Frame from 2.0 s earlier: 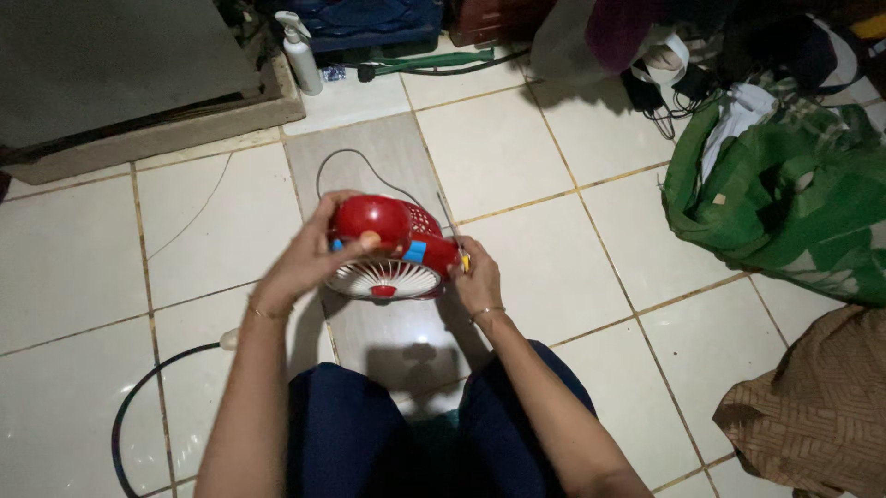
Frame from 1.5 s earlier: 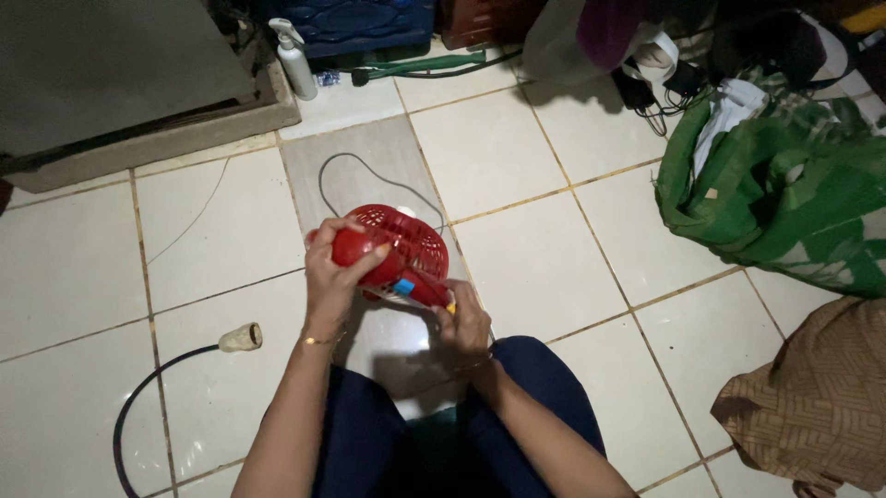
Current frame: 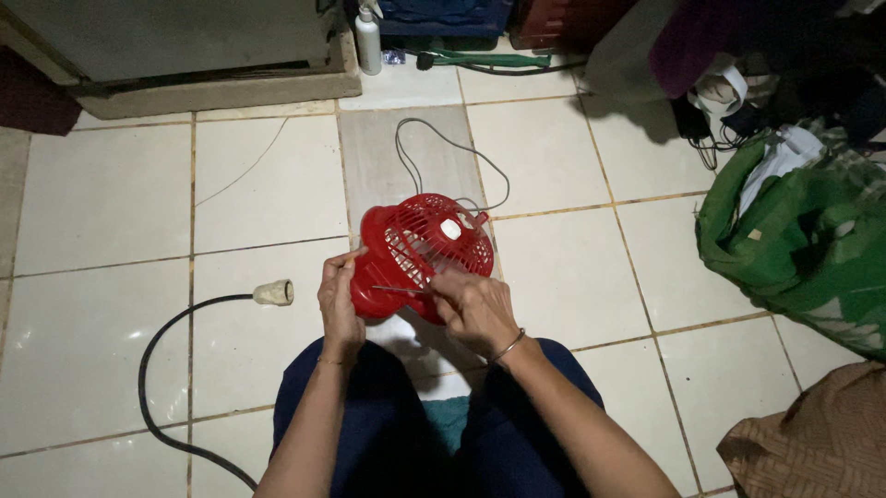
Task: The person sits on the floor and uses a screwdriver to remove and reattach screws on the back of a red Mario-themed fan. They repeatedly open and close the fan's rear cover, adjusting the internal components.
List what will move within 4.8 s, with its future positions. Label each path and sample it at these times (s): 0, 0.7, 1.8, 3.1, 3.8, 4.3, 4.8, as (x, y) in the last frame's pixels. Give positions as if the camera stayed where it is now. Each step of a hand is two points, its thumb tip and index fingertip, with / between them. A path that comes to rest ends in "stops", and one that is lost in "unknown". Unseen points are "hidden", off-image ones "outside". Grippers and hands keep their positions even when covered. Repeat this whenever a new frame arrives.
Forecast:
red Mario-themed fan: (422, 257) (427, 263) (450, 261) (464, 257) stops
yellow-handled screwdriver: (421, 292) (399, 279) (413, 294) hidden hidden hidden hidden
left hand: (346, 262)/(356, 255) (351, 262)/(368, 258) (378, 291)/(401, 287) (391, 286)/(417, 282) stops
right hand: (440, 299)/(435, 291) (423, 270)/(406, 269) (434, 296)/(429, 291) (410, 315)/(409, 301) (418, 302)/(421, 291) (414, 311)/(410, 306) (425, 306)/(423, 296)

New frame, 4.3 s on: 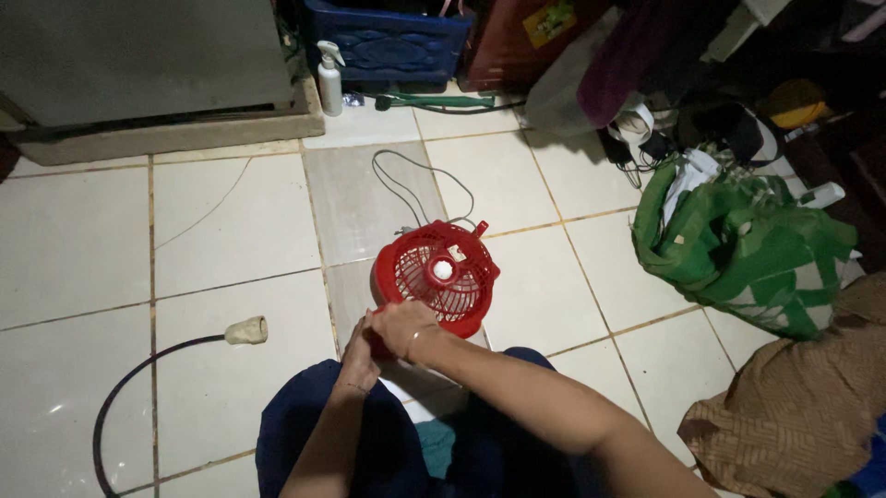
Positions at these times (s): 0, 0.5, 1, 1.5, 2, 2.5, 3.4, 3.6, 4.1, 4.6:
red Mario-themed fan: (435, 282) (434, 282) (433, 280) (434, 277) (434, 278) (420, 253) (426, 256) (410, 268) (398, 264) (392, 266)
left hand: (366, 313)/(384, 310) (366, 316)/(386, 311) (368, 315)/(383, 307) (370, 316)/(378, 305) (370, 310)/(377, 302) (363, 254)/(362, 249) (404, 201)/(386, 205) (413, 200)/(390, 205) (405, 189)/(396, 191) (385, 184)/(398, 192)
right hand: (390, 336)/(386, 331) (400, 331)/(397, 323) (401, 329)/(406, 322) (398, 335)/(402, 329) (409, 330)/(413, 337) (404, 287)/(407, 297) (445, 246)/(448, 248) (450, 253)/(446, 256) (435, 246)/(434, 245) (433, 252)/(432, 252)

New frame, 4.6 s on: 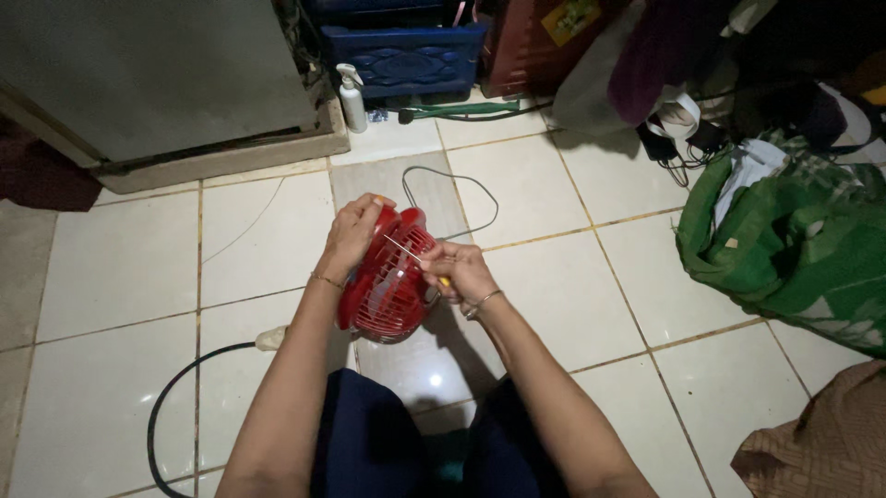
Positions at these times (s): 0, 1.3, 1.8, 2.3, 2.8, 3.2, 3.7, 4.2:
yellow-handled screwdriver: (425, 264) (449, 267) (448, 269) (433, 253) (442, 252) (453, 245) (457, 244) (445, 257)
left hand: (375, 200)/(391, 207) (399, 245)/(373, 216) (364, 232)/(348, 206) (355, 221)/(342, 199) (366, 217)/(351, 195) (370, 222)/(355, 197) (375, 226)/(360, 197) (378, 225)/(364, 197)
right hand: (425, 264)/(426, 264) (453, 282)/(447, 265) (446, 280)/(444, 264) (434, 258)/(428, 245) (440, 258)/(436, 247) (450, 251)/(448, 241) (467, 248)/(459, 244) (443, 262)/(443, 260)

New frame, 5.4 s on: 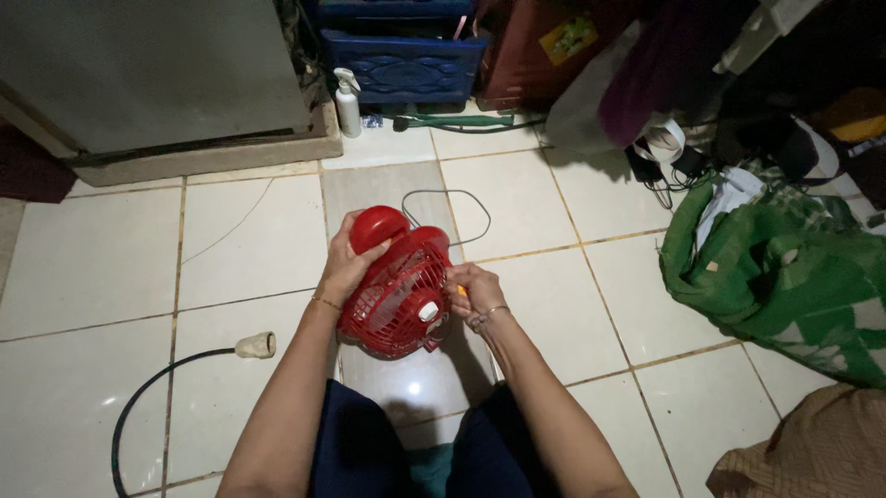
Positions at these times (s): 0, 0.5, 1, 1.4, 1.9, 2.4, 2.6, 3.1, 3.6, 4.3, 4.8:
yellow-handled screwdriver: (454, 282) (456, 279) (452, 276) (441, 263) (439, 274) (443, 275) (442, 281) (405, 299) (399, 297) (419, 306) (420, 303)
left hand: (389, 244)/(376, 214) (388, 243)/(374, 212) (392, 237)/(378, 212) (391, 237)/(381, 215) (388, 235)/(379, 215) (388, 237)/(379, 217) (383, 234)/(374, 217) (362, 225)/(360, 216) (360, 227)/(357, 216) (387, 236)/(377, 220) (395, 237)/(383, 220)
right hand: (454, 276)/(451, 274) (452, 273)/(450, 273) (449, 274)/(449, 271) (441, 268)/(436, 261) (446, 270)/(437, 273) (445, 270)/(435, 272) (446, 275)/(436, 280) (407, 306)/(401, 295) (401, 308)/(394, 294) (418, 296)/(409, 296) (426, 304)/(419, 304)

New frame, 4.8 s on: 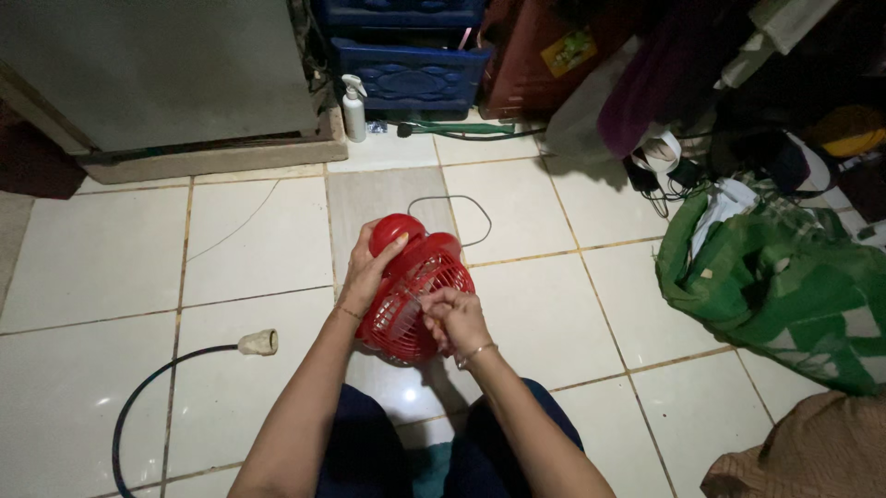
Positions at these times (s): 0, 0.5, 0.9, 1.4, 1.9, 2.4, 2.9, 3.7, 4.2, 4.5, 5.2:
red Mario-themed fan: (413, 290) (417, 289) (433, 301) (440, 295) (435, 304) (434, 288) (423, 274) (418, 304) (421, 305) (426, 285) (435, 280)
yellow-handled screwdriver: (425, 304) (438, 326) (483, 307) (481, 280) (479, 318) (487, 278) (490, 268) (492, 301) (497, 312) (500, 298) (497, 302)
left hand: (404, 239)/(392, 221) (405, 239)/(390, 222) (435, 257)/(406, 235) (464, 284)/(411, 247) (434, 308)/(452, 241) (451, 286)/(427, 249) (418, 223)/(407, 215) (394, 212)/(378, 229) (410, 273)/(381, 213) (408, 264)/(386, 210) (410, 265)/(399, 233)
right hand: (430, 305)/(424, 305) (439, 325)/(431, 313) (481, 316)/(486, 311) (483, 277)/(485, 272) (461, 304)/(471, 313) (460, 302)/(471, 282) (475, 281)/(484, 264) (469, 304)/(477, 293) (474, 312)/(480, 305) (479, 298)/(487, 289) (487, 296)/(494, 279)

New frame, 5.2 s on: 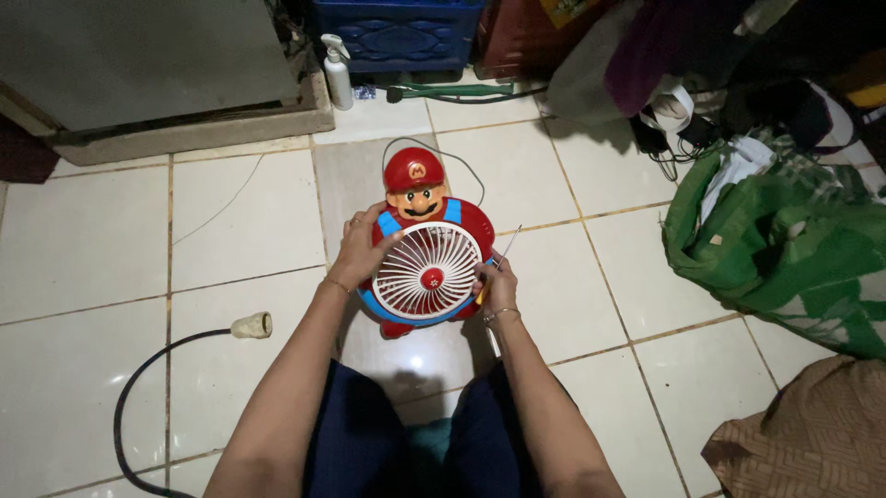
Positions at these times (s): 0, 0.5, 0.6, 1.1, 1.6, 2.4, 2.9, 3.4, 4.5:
red Mario-themed fan: (426, 253) (420, 253) (420, 254) (426, 253) (426, 254) (425, 271) (423, 279) (398, 267) (374, 269)
yellow-handled screwdriver: (493, 273) (479, 275) (480, 276) (500, 267) (501, 237) (488, 308) (476, 304) (441, 272) (413, 268)
left hand: (398, 238)/(385, 204) (395, 249)/(385, 214) (394, 252)/(384, 216) (399, 268)/(387, 232) (451, 248)/(411, 190) (458, 238)/(434, 208) (422, 240)/(413, 215) (374, 236)/(368, 200) (341, 204)/(332, 185)
right hand: (482, 267)/(490, 249) (477, 262)/(477, 251) (477, 262)/(476, 251) (492, 267)/(490, 253) (496, 238)/(491, 222) (480, 316)/(469, 306) (476, 319)/(473, 292) (441, 285)/(436, 262) (413, 271)/(406, 263)

